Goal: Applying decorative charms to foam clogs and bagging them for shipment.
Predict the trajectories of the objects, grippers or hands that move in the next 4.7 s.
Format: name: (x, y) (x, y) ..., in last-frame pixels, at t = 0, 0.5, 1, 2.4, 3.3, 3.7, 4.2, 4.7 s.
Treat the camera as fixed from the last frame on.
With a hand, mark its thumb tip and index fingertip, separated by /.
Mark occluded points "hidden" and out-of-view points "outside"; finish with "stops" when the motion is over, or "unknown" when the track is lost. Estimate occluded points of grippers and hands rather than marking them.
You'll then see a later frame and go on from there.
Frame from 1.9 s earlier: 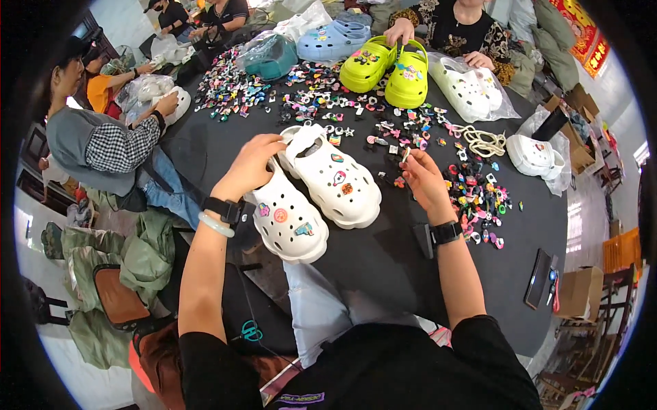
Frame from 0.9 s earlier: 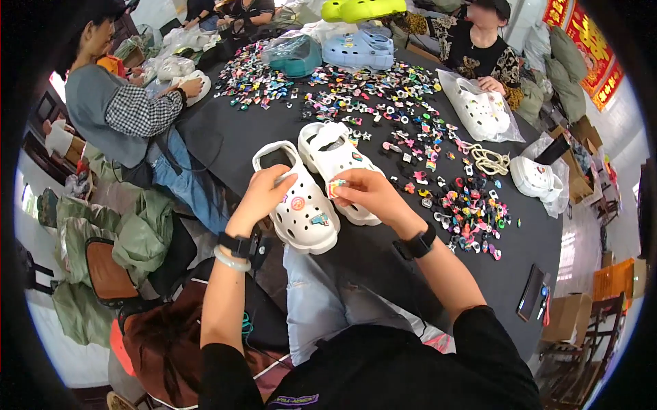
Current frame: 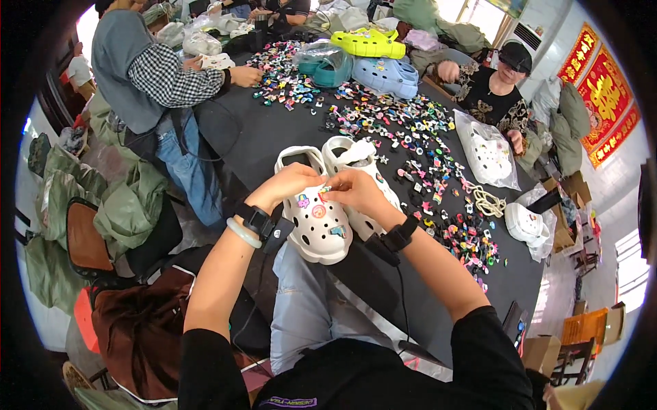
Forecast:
white foam clog with blue and pink charms: (316, 211) (313, 211) (314, 213) (310, 210) (296, 211) (304, 213) (301, 212) (295, 213)
rainbow striped charm: (324, 192) hidden hidden (309, 194) (298, 196) (301, 195) (301, 199) (297, 203)
left hand: (324, 181)/(319, 190) (320, 185)/(320, 194) (318, 181)/(320, 189) (316, 191)/(309, 193) (304, 193)/(298, 191) (304, 194)/(306, 193) (308, 199)/(308, 194) (302, 202)/(307, 197)
right hand: (325, 198)/(331, 190) (325, 201)/(330, 196) (319, 202)/(334, 201) (393, 204)/(396, 183) (403, 221)/(397, 215) (406, 219)/(401, 213) (394, 226)/(390, 221) (388, 232)/(382, 228)

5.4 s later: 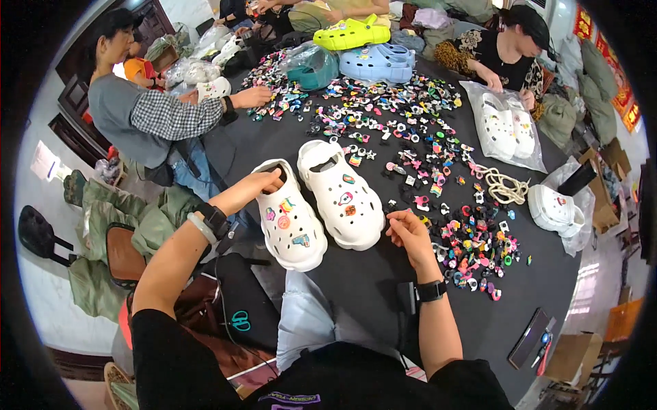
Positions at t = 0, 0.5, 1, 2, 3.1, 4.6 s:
white foam clog with blue and pink charms: (288, 219) (286, 206) (279, 204) stops
white foam clog with teal and orange charms: (342, 196) (341, 194) (343, 196) (343, 202) (339, 206) (317, 207)
rainbow striped charm: (286, 205) (280, 188) (279, 190) hidden hidden hidden
rainbow striped charm: (355, 160) (355, 160) (356, 160) (321, 190) hidden hidden
left hand: (278, 170)/(284, 190) (282, 177)/(278, 186) (281, 182)/(276, 167) (323, 170)/(329, 155) (331, 165)/(338, 173) (315, 203)/(329, 181)
right hand: (393, 219)/(388, 217) (369, 224)/(383, 205) (369, 161)/(367, 149) (322, 192)/(328, 183) (325, 199)/(335, 179) (360, 223)/(358, 221)

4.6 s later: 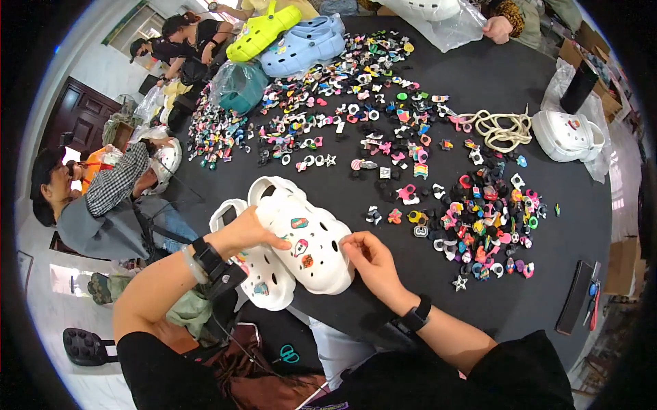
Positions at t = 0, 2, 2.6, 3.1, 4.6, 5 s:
white foam clog with teal and orange charms: (302, 238) (307, 238) (336, 263) (321, 273) (330, 262) (330, 263)
left hand: (289, 247)/(297, 213) (285, 251)/(276, 225) (311, 281)/(318, 253) (317, 285)/(307, 267) (312, 284)/(301, 248) (308, 287)/(309, 275)
right hand: (346, 248)/(344, 245) (345, 248)/(343, 244) (380, 211)/(375, 206) (357, 226)/(352, 223) (342, 261)/(340, 243) (341, 259)/(339, 242)

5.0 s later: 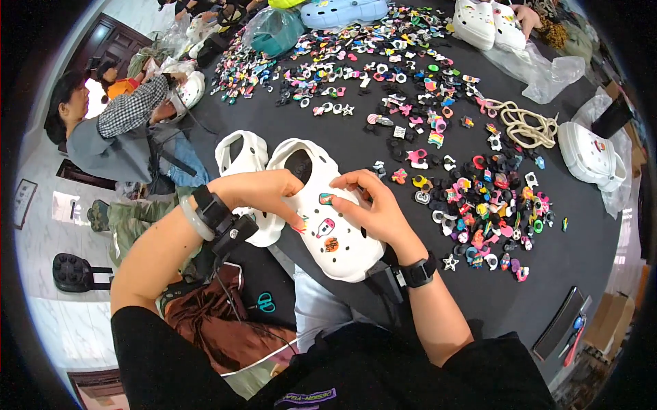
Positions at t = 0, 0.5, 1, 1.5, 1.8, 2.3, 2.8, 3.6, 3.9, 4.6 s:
rainbow striped charm: (302, 223) (300, 225) (301, 221) (306, 220) (308, 219) (316, 215) (314, 216) (304, 223) (308, 221) (300, 222)
left hand: (297, 228)/(301, 217) (294, 232)/(304, 216) (300, 229)/(302, 213) (304, 227)/(306, 214) (306, 225)/(296, 214) (313, 223)/(310, 209) (308, 222)/(308, 214) (296, 225)/(295, 217) (304, 222)/(308, 215) (301, 221)/(307, 213)

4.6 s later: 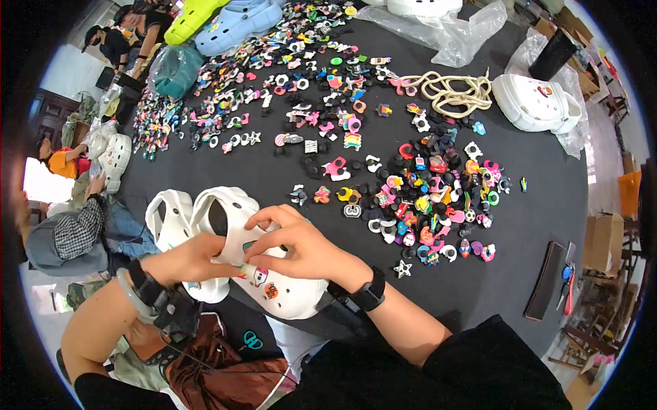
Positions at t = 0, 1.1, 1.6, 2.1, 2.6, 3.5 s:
white foam clog with blue and pink charms: (180, 236) (180, 236) (180, 236) (198, 245) (176, 233) (141, 210)
white foam clog with teal and orange charms: (257, 254) (230, 220) (230, 220) (232, 217) (160, 184) (147, 179)
rainbow striped charm: (175, 248) (175, 248) (175, 248) (184, 238) hidden hidden
rainbow striped charm: (242, 271) (205, 227) (205, 227) (210, 219) hidden hidden
left hand: (242, 270)/(246, 258) (191, 219)/(190, 198) (169, 216)/(183, 199) (198, 217)/(206, 199) (146, 213)/(152, 201) (137, 177)/(152, 185)
right hand: (260, 264)/(254, 256) (283, 218)/(275, 213) (288, 208)/(281, 205) (286, 212)/(280, 206) (285, 219)/(280, 210) (293, 223)/(288, 216)

